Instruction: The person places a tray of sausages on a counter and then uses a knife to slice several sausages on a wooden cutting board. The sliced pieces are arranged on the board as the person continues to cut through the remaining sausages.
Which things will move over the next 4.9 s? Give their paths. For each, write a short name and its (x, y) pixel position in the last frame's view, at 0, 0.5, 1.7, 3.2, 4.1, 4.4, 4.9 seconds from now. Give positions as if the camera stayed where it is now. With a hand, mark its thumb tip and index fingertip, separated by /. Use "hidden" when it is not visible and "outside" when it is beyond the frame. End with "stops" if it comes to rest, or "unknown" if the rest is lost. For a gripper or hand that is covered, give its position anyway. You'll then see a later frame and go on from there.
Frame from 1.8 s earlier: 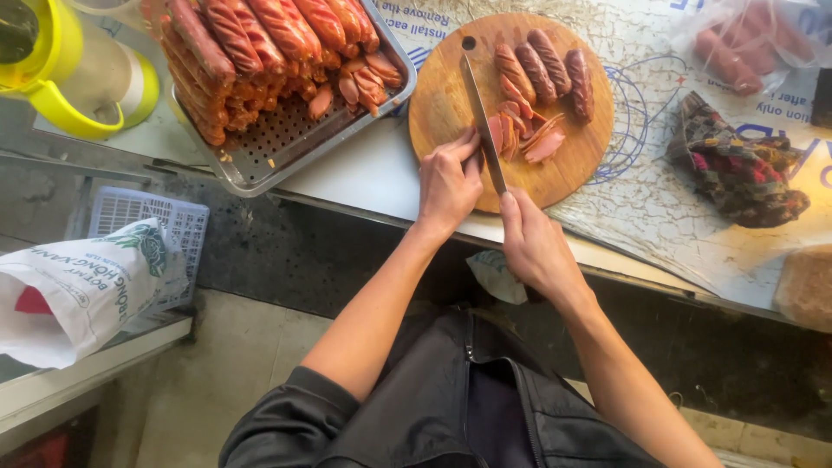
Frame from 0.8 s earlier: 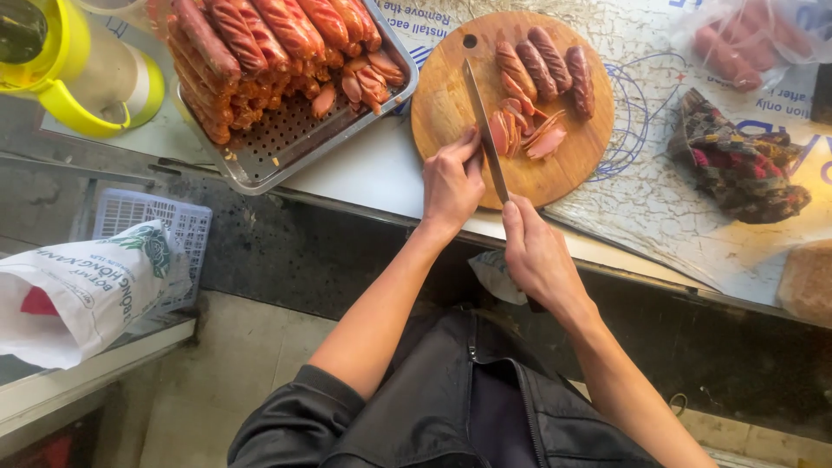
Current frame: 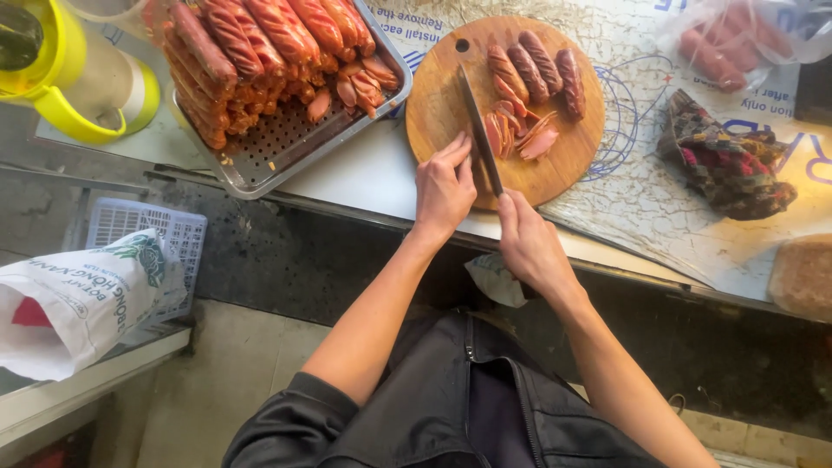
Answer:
kitchen knife with wooden handle: (491, 169) (490, 177) (487, 179) (480, 168) (481, 172) (482, 173) (483, 188)
right hand: (506, 197)/(495, 193) (500, 212)/(490, 203) (495, 208)/(486, 200) (487, 202)/(478, 190) (489, 210)/(479, 194) (489, 206)/(478, 197) (495, 218)/(483, 222)

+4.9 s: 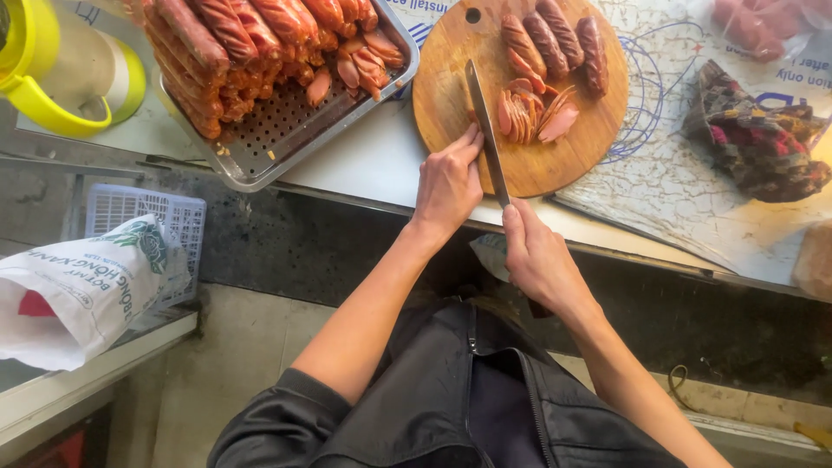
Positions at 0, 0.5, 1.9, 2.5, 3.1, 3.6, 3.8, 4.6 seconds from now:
kitchen knife with wooden handle: (498, 175) (535, 130) (525, 141) (519, 157) (509, 134) (520, 158) (529, 162) (537, 161)
short sausage piece: (476, 130) (499, 127) hidden hidden hidden hidden hidden hidden
scored reddish sausage: (523, 45) (523, 45) (491, 115) (497, 115) (491, 119) (495, 119) (498, 114) (491, 122)
left hand: (474, 155)/(489, 131) (506, 137)/(513, 114) (492, 120)/(496, 94) (489, 130)/(497, 97) (489, 129)/(493, 101) (491, 131)/(499, 99) (488, 132)/(494, 103) (488, 127)/(494, 103)
right hand: (512, 209)/(497, 211) (547, 173)/(534, 157) (539, 180)/(527, 165) (532, 192)/(520, 174) (523, 165)/(512, 152) (535, 190)/(523, 174) (541, 195)/(528, 180) (548, 195)/(536, 179)

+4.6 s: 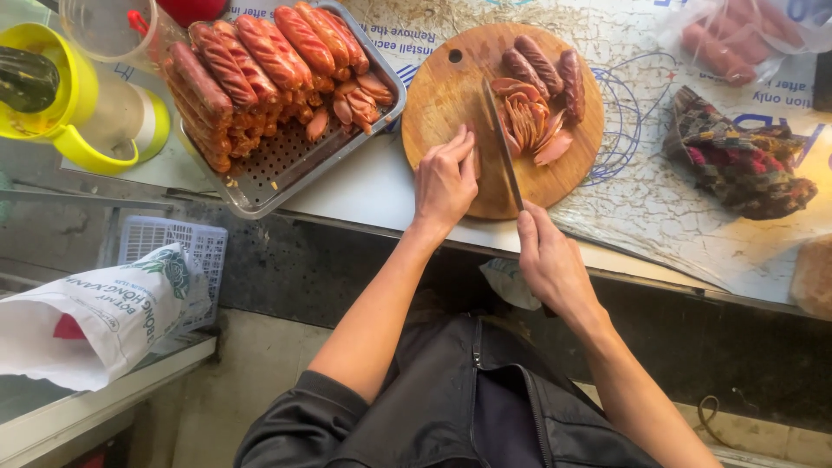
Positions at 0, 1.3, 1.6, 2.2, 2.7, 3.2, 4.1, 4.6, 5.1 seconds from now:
kitchen knife with wooden handle: (512, 182) (482, 161) (500, 167) (511, 173) (501, 190) (498, 170) (489, 160) (486, 162) (494, 172)
scored reddish sausage: (473, 148) (472, 145) (473, 145) (471, 149) (445, 142) (476, 142) stops
left hand: (471, 153)/(476, 131) (469, 159)/(477, 131) (473, 157)/(479, 133) (469, 150)/(471, 131) (438, 138)/(432, 125) (477, 154)/(482, 130) stops
right hand: (523, 214)/(515, 199) (494, 192)/(485, 181) (510, 200)/(501, 189) (521, 207)/(513, 196) (518, 212)/(506, 203) (509, 202)/(500, 189) (499, 192)/(491, 186) (493, 189)/(485, 180) (509, 207)/(501, 196)

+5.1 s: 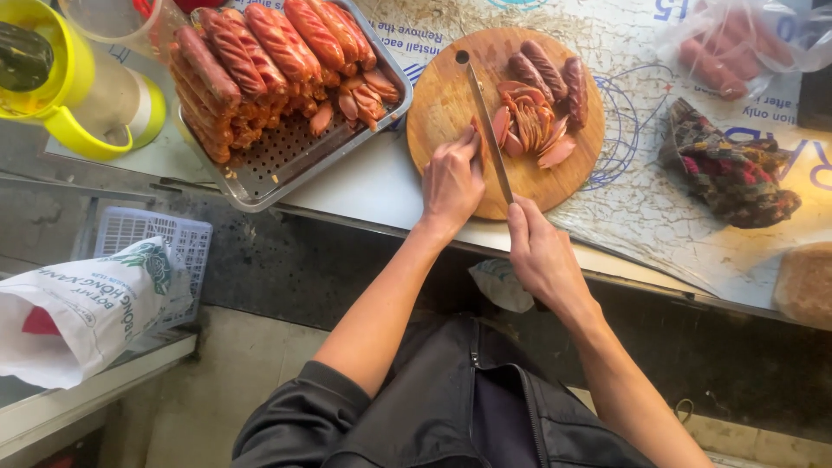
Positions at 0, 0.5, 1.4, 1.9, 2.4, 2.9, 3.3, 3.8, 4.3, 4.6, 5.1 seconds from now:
kitchen knife with wooden handle: (502, 174) (497, 155) (501, 177) (499, 175) (499, 174) (488, 161) (498, 172) (490, 158) (500, 188) (495, 178) (492, 178)
scored reddish sausage: (477, 140) (480, 141) (477, 149) (479, 149) (481, 149) (478, 151) (479, 149) (476, 148) (480, 152) (478, 156) (477, 159)
right hand: (517, 209)/(506, 199) (508, 193)/(498, 187) (516, 203)/(504, 201) (512, 210)/(502, 201) (507, 203)/(497, 200) (500, 190)/(491, 183) (509, 204)/(498, 193) (501, 191)/(492, 188) (510, 221)/(503, 212) (504, 207)/(497, 200) (504, 205)/(495, 192)

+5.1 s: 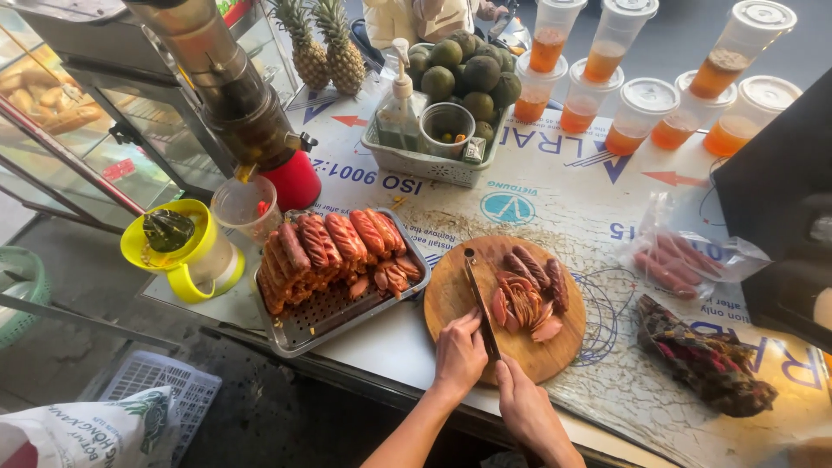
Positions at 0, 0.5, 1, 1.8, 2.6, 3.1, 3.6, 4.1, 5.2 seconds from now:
right hand: (499, 364)/(493, 354) (499, 362)/(492, 353) (496, 357)/(494, 348) (516, 369)/(509, 355) (508, 382)/(502, 371) (504, 373)/(495, 362) (495, 354)/(487, 342) (503, 372)/(495, 359) (506, 369)/(499, 358)

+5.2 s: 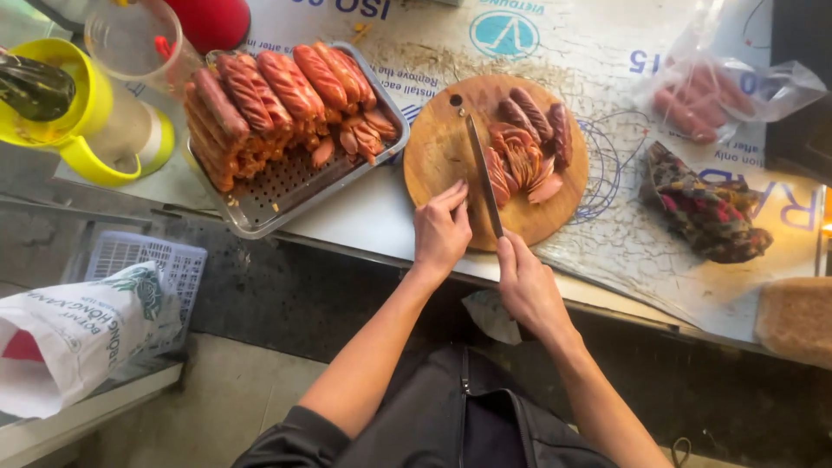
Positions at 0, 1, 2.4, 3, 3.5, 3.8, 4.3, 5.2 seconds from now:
kitchen knife with wooden handle: (493, 211) (472, 200) (497, 198) (510, 225) (603, 148) (603, 183) stops
left hand: (464, 201)/(470, 181) (464, 203)/(472, 183) (469, 202)/(476, 184) (506, 170)/(503, 164) (540, 157)/(539, 149) (694, 173)/(693, 170) outside outside
right hand: (499, 240)/(489, 226) (480, 231)/(472, 220) (501, 222)/(492, 209) (524, 268)/(529, 236) (595, 193)/(605, 175) (713, 217)/(723, 197) outside outside

